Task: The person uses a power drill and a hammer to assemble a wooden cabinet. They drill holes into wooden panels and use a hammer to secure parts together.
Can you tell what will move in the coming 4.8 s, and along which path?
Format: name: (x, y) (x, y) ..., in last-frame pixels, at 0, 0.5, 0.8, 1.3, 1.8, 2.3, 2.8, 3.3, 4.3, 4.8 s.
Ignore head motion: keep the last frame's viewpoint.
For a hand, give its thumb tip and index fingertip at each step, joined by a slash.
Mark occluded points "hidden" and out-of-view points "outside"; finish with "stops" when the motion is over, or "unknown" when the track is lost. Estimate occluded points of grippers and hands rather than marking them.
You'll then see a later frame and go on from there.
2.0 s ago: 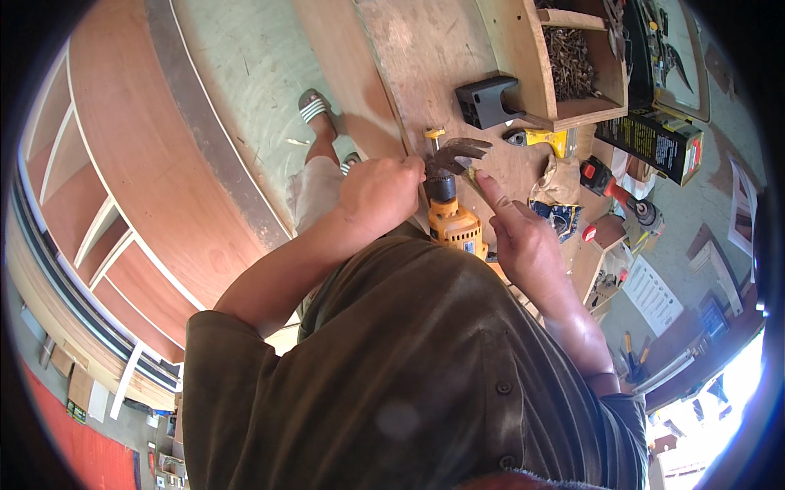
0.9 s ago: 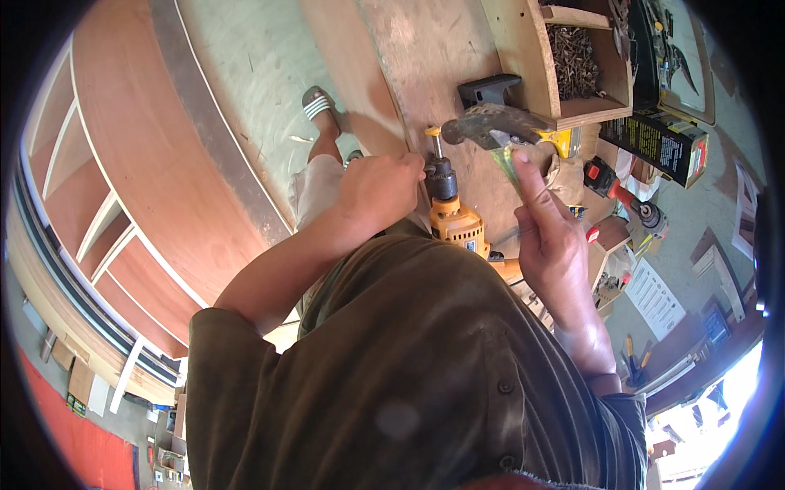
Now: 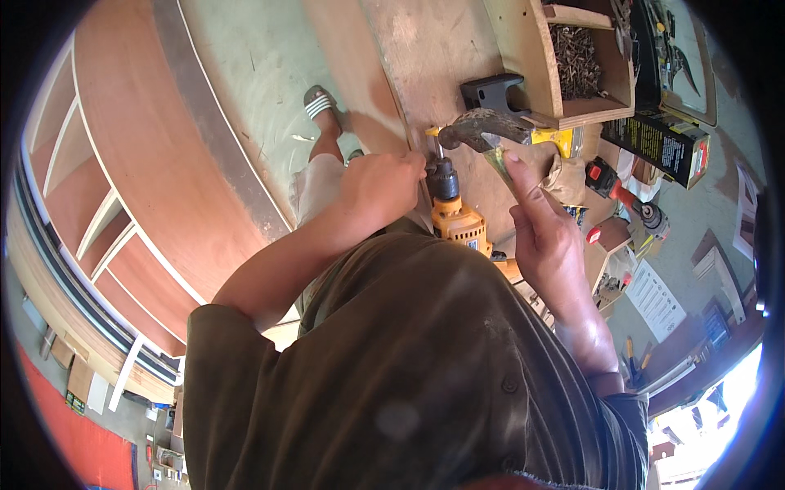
claw hammer: (500, 165) (503, 173) (501, 173) (498, 176) (495, 177) (483, 174) (478, 173) (500, 164) (523, 165) (523, 170)
left hand: (412, 177)/(409, 175) (417, 176)/(416, 174) (419, 176)/(411, 176) (416, 170)/(412, 171) (417, 175)/(415, 176) (415, 173)/(414, 172) (418, 173)/(416, 172) (419, 178)/(415, 176) (418, 172)/(415, 167) (416, 169)/(420, 163)
right hand: (522, 216)/(509, 160) (521, 220)/(513, 167) (519, 220)/(512, 165) (513, 221)/(506, 165) (515, 220)/(503, 168) (506, 216)/(488, 166) (508, 214)/(486, 164) (526, 218)/(506, 162) (539, 215)/(526, 159) (531, 220)/(525, 164)

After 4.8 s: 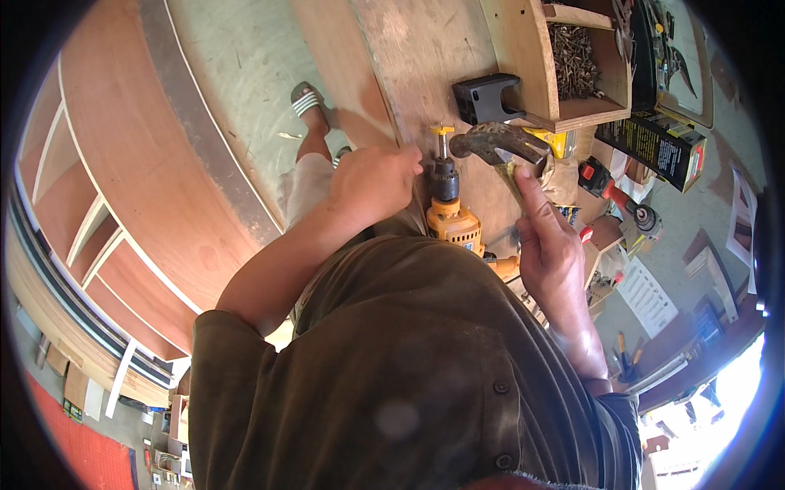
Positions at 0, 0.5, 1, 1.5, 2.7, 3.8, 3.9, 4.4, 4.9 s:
claw hammer: (518, 175) (505, 177) (503, 179) (494, 174) (546, 172) (516, 208) (514, 207) stops
L-shaped metal hex key: hidden hidden hidden hidden (428, 169) (393, 146) stops
left hand: (406, 172)/(410, 165) (408, 176)/(407, 173) (412, 171)/(413, 174) (413, 175)/(410, 173) (414, 171)/(411, 166) (390, 148)/(386, 146) stops
right hand: (525, 225)/(520, 170) (518, 227)/(513, 172) (520, 228)/(509, 174) (513, 224)/(501, 169) (544, 218)/(550, 166) (515, 232)/(526, 210) stops

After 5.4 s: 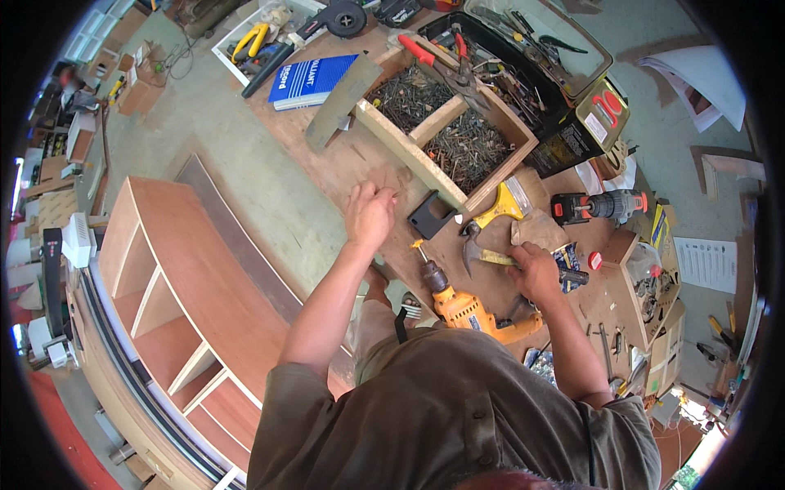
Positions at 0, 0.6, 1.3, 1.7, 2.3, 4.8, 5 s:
claw hammer: (503, 258) (497, 261) (507, 256) (515, 263) (493, 259) (456, 241) (447, 245)
L-shaped metal hex key: (392, 237) (388, 191) stops
small metal nail: hidden hidden (387, 223) (427, 264) stops
left hand: (393, 200)/(390, 193) (402, 93)/(399, 95) (385, 221)/(387, 209) (418, 257)/(425, 257) (431, 259)/(436, 261) (431, 260)/(432, 267) (430, 261)/(430, 267)
right hand: (511, 271)/(511, 255) (502, 271)/(499, 256) (514, 268)/(513, 254) (515, 280)/(509, 276) (496, 277)/(491, 268) (483, 259)/(449, 228) (479, 258)/(439, 232)

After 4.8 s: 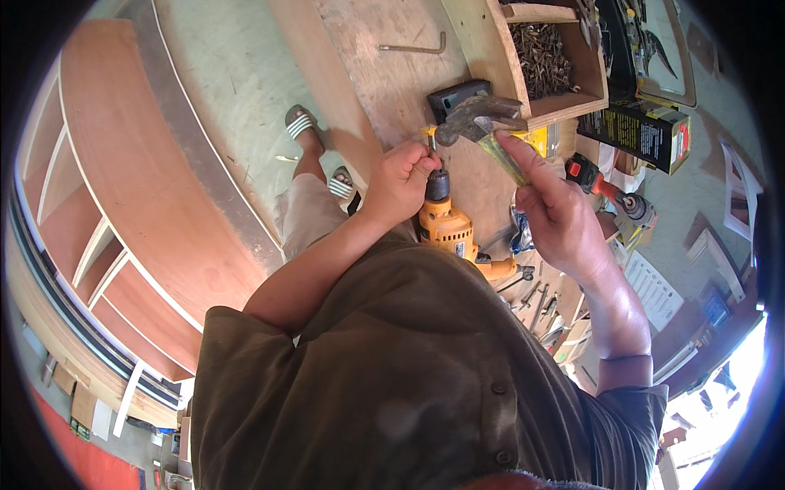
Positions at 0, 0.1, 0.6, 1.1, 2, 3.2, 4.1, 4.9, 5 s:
claw hammer: (505, 159) (492, 158) (482, 142) (477, 150) (507, 140) (482, 150) (536, 136) (524, 142) (523, 140)
right hand: (527, 198)/(506, 139) (522, 194)/(494, 139) (526, 174)/(481, 120) (531, 180)/(485, 134) (546, 182)/(513, 121) (532, 183)/(487, 137) (554, 170)/(537, 106) (550, 177)/(526, 119) (551, 176)/(526, 118)

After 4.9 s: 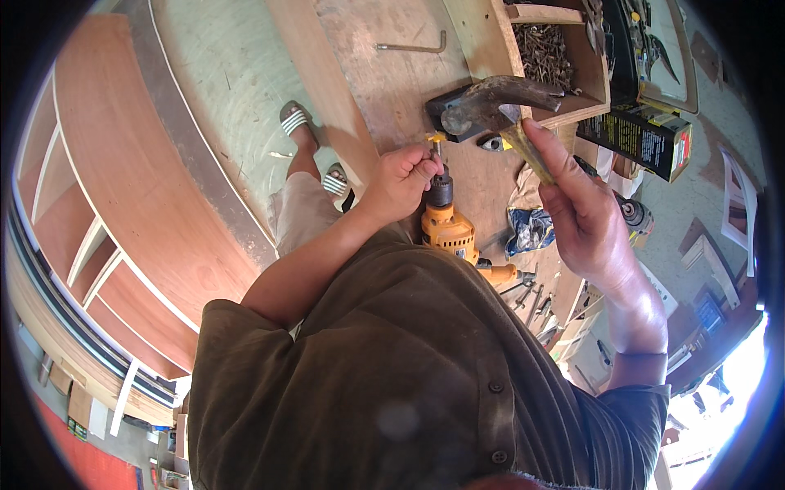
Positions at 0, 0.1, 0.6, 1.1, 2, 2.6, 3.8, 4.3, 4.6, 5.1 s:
claw hammer: (527, 149) (526, 147) (492, 153) (566, 125) (548, 170) (495, 173) (579, 149) (532, 211) (520, 194) (529, 218)
small metal nail: (433, 157) (436, 158) (438, 162) (441, 167) (434, 158) hidden (441, 165) (427, 162) (389, 83) hidden
left hand: (437, 161)/(437, 173) (438, 166)/(436, 172) (439, 173)/(437, 174) (442, 174)/(439, 171) (439, 165)/(435, 173) (440, 172)/(438, 171) (445, 172)/(439, 169) (429, 151)/(428, 160) (394, 92)/(392, 99) (402, 59)/(443, 38)
right hand: (552, 187)/(530, 126) (554, 186)/(530, 125) (550, 200)/(512, 153) (581, 172)/(571, 101) (567, 210)/(552, 151) (532, 208)/(497, 153) (587, 186)/(584, 120) (531, 228)/(539, 201) (516, 199)/(523, 178) (421, 237)/(467, 201)

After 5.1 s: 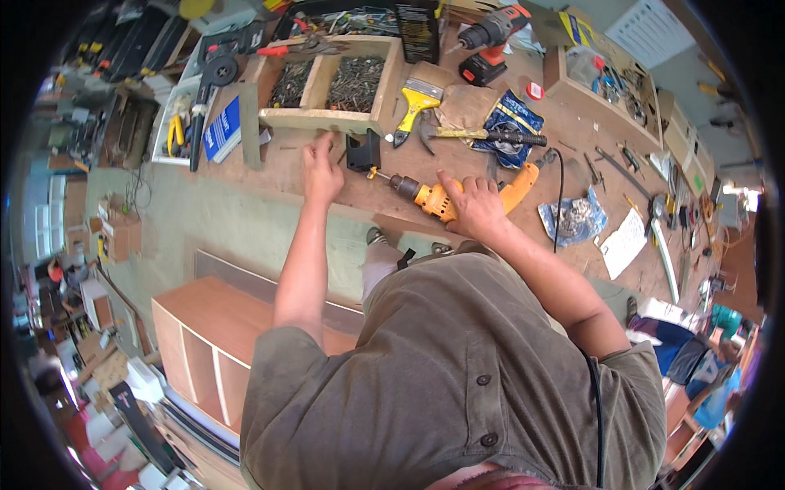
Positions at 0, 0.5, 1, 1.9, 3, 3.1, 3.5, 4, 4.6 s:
yellow corded power drill: (446, 201) (456, 235) (493, 352) (518, 456) (522, 437) (523, 439) (537, 450) (558, 458) (552, 438)
left hand: (336, 165)/(331, 138) (352, 172)/(355, 144) (345, 160)/(351, 124) (524, 321)/(534, 299) (598, 346)/(595, 340) (601, 355)/(599, 350) (606, 410)/(606, 404) (582, 421)/(582, 419) (552, 443)/(544, 436)
right hand: (453, 224)/(443, 176) (462, 250)/(455, 206) (467, 368)/(518, 345) (512, 448)/(521, 459) (525, 428)/(515, 442) (526, 430)/(517, 441) (542, 447)/(528, 449) (565, 456)/(550, 455) (556, 438)/(544, 435)

